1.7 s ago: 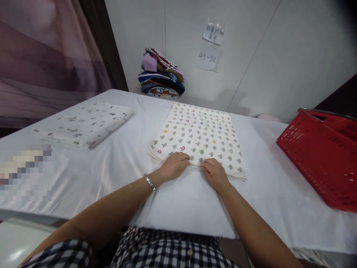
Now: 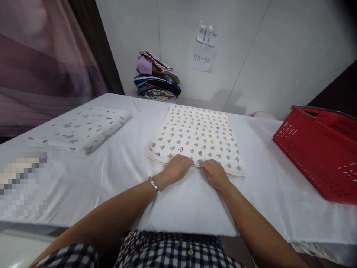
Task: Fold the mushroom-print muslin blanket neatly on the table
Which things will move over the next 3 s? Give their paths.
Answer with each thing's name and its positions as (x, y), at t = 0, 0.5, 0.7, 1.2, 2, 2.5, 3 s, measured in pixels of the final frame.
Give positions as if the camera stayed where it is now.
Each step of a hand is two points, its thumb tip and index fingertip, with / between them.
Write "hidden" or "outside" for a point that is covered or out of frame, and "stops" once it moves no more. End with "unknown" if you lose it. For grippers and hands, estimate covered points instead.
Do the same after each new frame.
right hand: (205, 167)/(199, 164) (204, 168)/(199, 169) (204, 169)/(199, 170) (205, 170)/(198, 170) (205, 171)/(197, 167) (244, 169)/(245, 175) (239, 169)/(243, 174)

